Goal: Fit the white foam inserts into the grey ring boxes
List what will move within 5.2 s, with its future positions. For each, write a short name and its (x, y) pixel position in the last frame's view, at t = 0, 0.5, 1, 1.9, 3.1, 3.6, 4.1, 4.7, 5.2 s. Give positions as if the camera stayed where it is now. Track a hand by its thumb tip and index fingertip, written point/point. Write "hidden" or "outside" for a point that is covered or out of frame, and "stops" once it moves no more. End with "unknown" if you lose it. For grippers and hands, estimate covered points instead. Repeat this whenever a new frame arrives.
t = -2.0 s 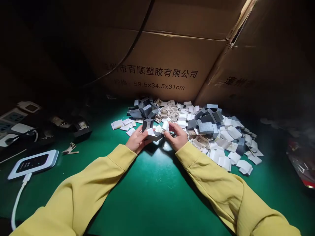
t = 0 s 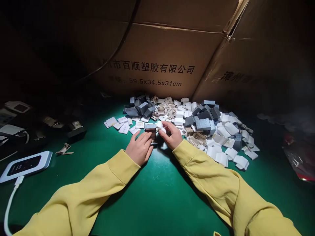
grey ring box: (151, 133) (151, 133) (149, 133) (147, 138) (150, 137) (150, 142) (154, 143) (149, 138) (149, 140)
white foam insert: (160, 126) (160, 125) (162, 123) (161, 124) (158, 126) (157, 126) (157, 127) (154, 134) (152, 136)
left hand: (153, 146)/(154, 141) (152, 146)/(153, 140) (152, 145)/(154, 140) (151, 130)/(152, 129) (144, 144)/(145, 138) (145, 150)/(146, 139) (147, 147)/(148, 142) stops
right hand: (159, 130)/(159, 124) (161, 130)/(159, 122) (164, 127)/(164, 120) (162, 127)/(161, 121) (158, 132)/(159, 121) (159, 132)/(160, 119) (158, 134)/(158, 122) (153, 143)/(152, 127) (153, 143)/(150, 132)

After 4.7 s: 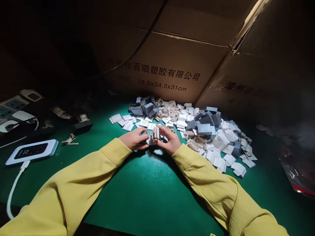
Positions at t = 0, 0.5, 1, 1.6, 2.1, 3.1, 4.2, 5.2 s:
grey ring box: (152, 137) (151, 139) (150, 139) (149, 142) (150, 141) (150, 141) (149, 141) (157, 141)
white foam insert: (157, 133) (155, 135) (153, 137) (152, 142) (155, 141) hidden hidden (158, 145)
left hand: (147, 145)/(147, 141) (147, 145)/(148, 140) (145, 145)/(148, 140) (145, 145)/(150, 138) (147, 144)/(152, 137) (149, 146)/(155, 136) (150, 146)/(155, 136) (150, 146)/(159, 140)
right hand: (155, 141)/(155, 126) (155, 142)/(154, 131) (156, 146)/(155, 139) (156, 147)/(155, 144) (153, 148)/(152, 136) (154, 148)/(153, 145) (153, 146)/(153, 147) (160, 139)/(158, 140)

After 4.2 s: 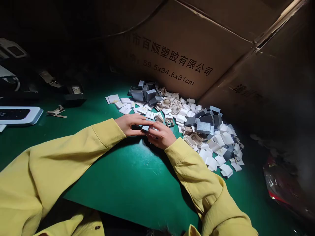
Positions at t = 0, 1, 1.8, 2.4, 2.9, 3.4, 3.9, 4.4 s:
grey ring box: (145, 128) (153, 130) (156, 132) (154, 128) (154, 127) (156, 129) (156, 126) (155, 130)
white foam insert: hidden (154, 135) (156, 138) (158, 127) (159, 127) (160, 125) (160, 123) (158, 130)
left hand: (146, 133)/(153, 125) (145, 134)/(156, 129) (146, 133)/(159, 131) (148, 131)/(155, 121) (148, 133)/(154, 121) (152, 136)/(153, 127) (149, 132)/(154, 123) (149, 135)/(158, 124)
right hand: (148, 135)/(148, 136) (157, 128)/(153, 130) (156, 128)/(157, 132) (156, 129)/(158, 120) (157, 129)/(158, 121) (157, 129)/(159, 127) (160, 124)/(161, 128) (160, 123)/(160, 129)

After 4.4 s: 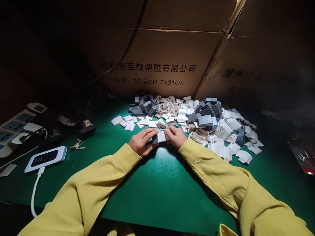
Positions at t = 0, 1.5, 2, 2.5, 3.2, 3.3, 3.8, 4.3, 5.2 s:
grey ring box: (159, 138) (158, 139) (163, 140) (160, 134) (223, 132) (221, 132) (207, 132) stops
grey ring box: hidden hidden hidden hidden hidden hidden hidden (140, 110) (156, 128)
left hand: (156, 144)/(160, 132) (156, 138)/(159, 128) (157, 145)/(164, 137) (156, 142)/(161, 130) (213, 141)/(225, 132) (215, 141)/(225, 133) (203, 135)/(205, 119) (151, 111)/(150, 108) (146, 134)/(148, 128)
right hand: (163, 130)/(165, 135) (165, 133)/(161, 127) (158, 139)/(158, 140) unknown

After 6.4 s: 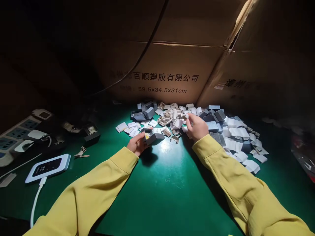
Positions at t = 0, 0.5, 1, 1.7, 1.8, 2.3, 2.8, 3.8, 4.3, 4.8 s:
grey ring box: (154, 136) (154, 137) (156, 140) (156, 146) (157, 146) (158, 148) (159, 147) (159, 143) stops
white foam insert: (182, 118) (164, 122) stops
white foam insert: hidden hidden (183, 129) (159, 139) (159, 140) (158, 144) (159, 143) hidden hidden hidden
left hand: (145, 132)/(152, 129) (146, 132)/(152, 129) (151, 135)/(154, 130) (156, 136)/(158, 132) (156, 136)/(158, 132) (157, 138)/(160, 134) (158, 140)/(161, 135) (159, 144)/(162, 136) (159, 144)/(160, 134) (160, 145)/(159, 135)
right hand: (187, 120)/(185, 117) (180, 125)/(177, 117) (180, 126)/(177, 124) (165, 141)/(161, 136) (164, 141)/(161, 141) (161, 143)/(158, 142) (160, 141)/(159, 141) (160, 144)/(161, 144) stops

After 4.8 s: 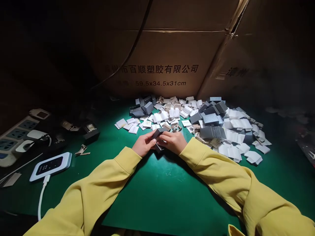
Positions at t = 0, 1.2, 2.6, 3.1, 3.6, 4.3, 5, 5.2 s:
left hand: (159, 140)/(158, 130) (152, 132)/(155, 127) (154, 133)/(156, 128) (154, 134)/(157, 128) (155, 134)/(158, 129) (152, 132)/(157, 128) (156, 136)/(158, 129) (156, 136)/(158, 129)
right hand: (157, 141)/(160, 140) (164, 136)/(162, 135) (165, 133)/(163, 130) (172, 121)/(168, 121) (170, 125)/(168, 121) (169, 128)/(169, 127) (166, 132)/(164, 133) (165, 133)/(163, 134)

